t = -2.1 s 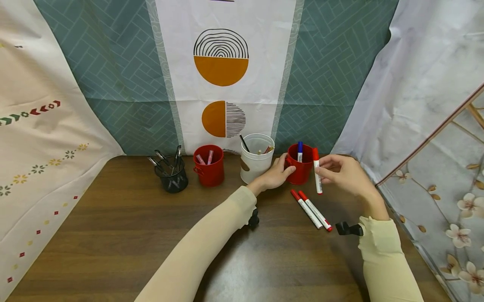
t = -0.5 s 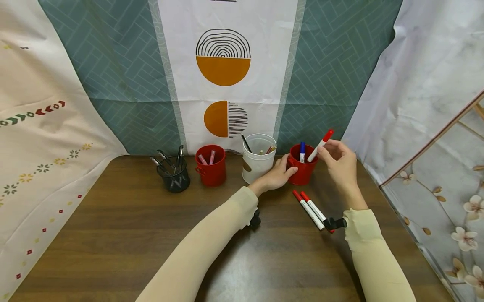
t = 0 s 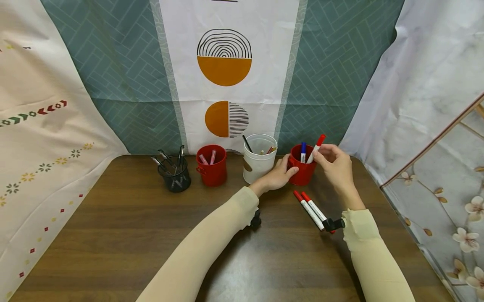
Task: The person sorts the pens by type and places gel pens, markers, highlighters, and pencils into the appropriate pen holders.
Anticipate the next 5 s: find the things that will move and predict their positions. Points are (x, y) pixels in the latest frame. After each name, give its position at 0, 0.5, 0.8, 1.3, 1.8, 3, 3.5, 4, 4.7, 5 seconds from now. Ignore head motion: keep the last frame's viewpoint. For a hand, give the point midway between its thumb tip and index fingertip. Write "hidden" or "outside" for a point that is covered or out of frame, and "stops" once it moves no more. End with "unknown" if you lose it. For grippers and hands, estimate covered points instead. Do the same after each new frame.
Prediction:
white marker with red cap: (315, 150) (298, 156) stops
white marker with red cap: (309, 210) (309, 210) (309, 210) (309, 210) (309, 210) (309, 210) (305, 212) (304, 211) (315, 198) (313, 190)
right hand: (313, 150) (314, 150) (314, 152) (313, 162) (312, 173) (302, 202) (299, 207) (297, 208) (309, 194) (309, 187)

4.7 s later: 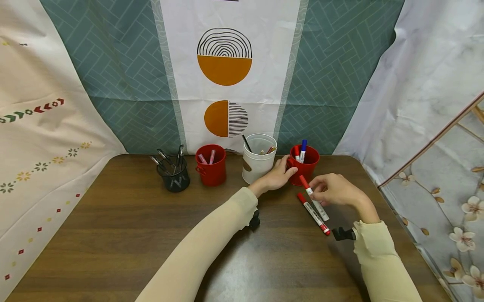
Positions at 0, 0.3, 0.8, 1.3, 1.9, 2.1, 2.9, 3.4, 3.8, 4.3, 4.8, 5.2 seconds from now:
white marker with red cap: (314, 198) (313, 190) (319, 170) (326, 145) (317, 142) (315, 144) (301, 157) stops
right hand: (308, 194) (308, 187) (317, 166) (326, 142) (316, 138) (314, 141) (311, 143) (317, 153) (319, 173) (312, 205) (308, 214) (308, 214)

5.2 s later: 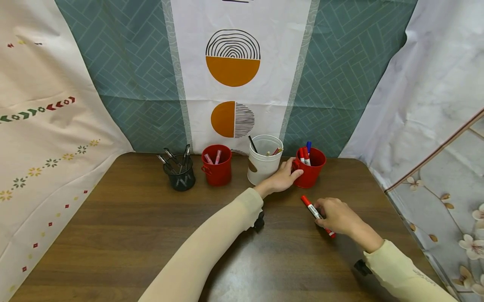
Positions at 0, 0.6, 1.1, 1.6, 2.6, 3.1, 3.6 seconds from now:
white marker with red cap and red end: (318, 216) (320, 214) (322, 190) (328, 158) (323, 141) (321, 145) (310, 159)
right hand: (313, 217) (315, 215) (320, 193) (324, 162) (319, 145) (319, 147) (316, 149)

